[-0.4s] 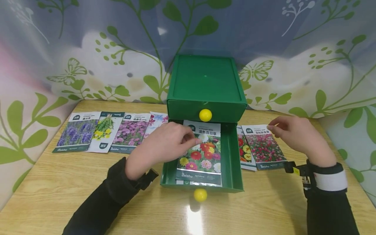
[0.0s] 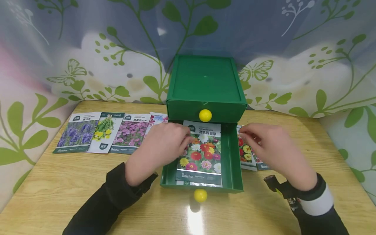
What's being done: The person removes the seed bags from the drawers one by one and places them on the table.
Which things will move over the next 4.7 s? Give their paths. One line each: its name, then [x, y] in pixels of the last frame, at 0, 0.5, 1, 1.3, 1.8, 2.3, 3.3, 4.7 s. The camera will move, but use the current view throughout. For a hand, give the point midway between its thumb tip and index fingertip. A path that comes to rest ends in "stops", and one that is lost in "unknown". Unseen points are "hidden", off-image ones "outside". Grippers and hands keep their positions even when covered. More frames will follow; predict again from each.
zinnia seed packet with multicolored flowers: [200, 153] [200, 153] [199, 152] [197, 148] [202, 146] [200, 149] [231, 162] [298, 146]
left hand: [188, 142] [182, 146] [183, 148] [184, 145] [187, 142] [189, 140] [206, 164] [205, 169]
right hand: [237, 136] [217, 154] [215, 153] [213, 148] [219, 143] [219, 142] [248, 152] [311, 138]

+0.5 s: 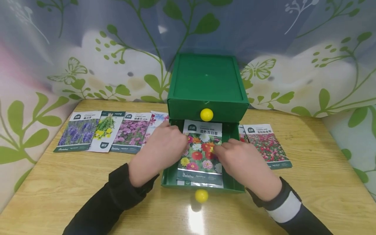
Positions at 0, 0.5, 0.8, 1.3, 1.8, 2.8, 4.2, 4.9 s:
zinnia seed packet with multicolored flowers: [201, 153] [200, 153] [198, 149] [204, 148] [202, 150] [233, 165] [301, 146] [289, 148]
left hand: [183, 146] [184, 148] [184, 144] [188, 141] [190, 139] [207, 164] [206, 169] [204, 170]
right hand: [218, 154] [216, 153] [214, 148] [220, 142] [221, 142] [250, 152] [314, 138] [304, 141]

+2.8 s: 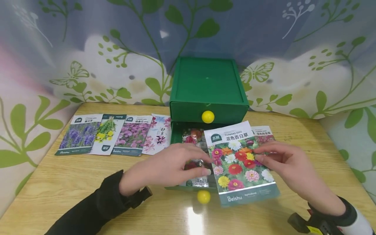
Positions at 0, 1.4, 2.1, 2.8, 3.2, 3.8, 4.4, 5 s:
zinnia seed packet with multicolored flowers: [239, 163] [300, 146] [288, 149] stops
lisianthus seed packet with pastel rose-like flowers: [194, 141] [194, 141] [194, 141] [194, 141] [194, 141] [200, 158] [200, 156] [209, 154]
left hand: [209, 165] [208, 170] [206, 171] [191, 150] [190, 155] [183, 163] [184, 160] [192, 149]
right hand: [250, 152] [312, 139] [303, 142] [261, 143] [220, 160] [215, 159] [210, 146] [223, 141]

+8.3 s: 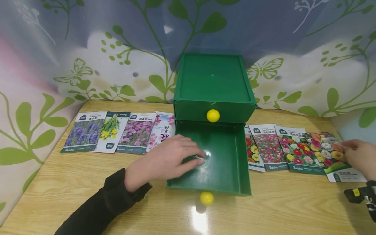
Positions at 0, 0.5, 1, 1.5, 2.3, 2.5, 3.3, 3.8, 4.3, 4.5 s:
left hand: [204, 159] [189, 131] [182, 112] [183, 112] unknown
right hand: [340, 146] [296, 133] [242, 173] [196, 212] [198, 211] [198, 207] [207, 173] [208, 158] [206, 153] [207, 151]

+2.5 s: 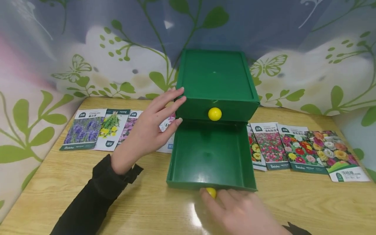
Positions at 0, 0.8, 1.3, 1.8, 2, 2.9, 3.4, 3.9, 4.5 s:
green plastic drawer with yellow knob: [211, 157] [211, 157] [211, 157] [211, 157] [211, 157] [211, 128] stops
right hand: [199, 208] [208, 173] [210, 158] [207, 152] [208, 150] [212, 147] [208, 154] [205, 156] [203, 147]

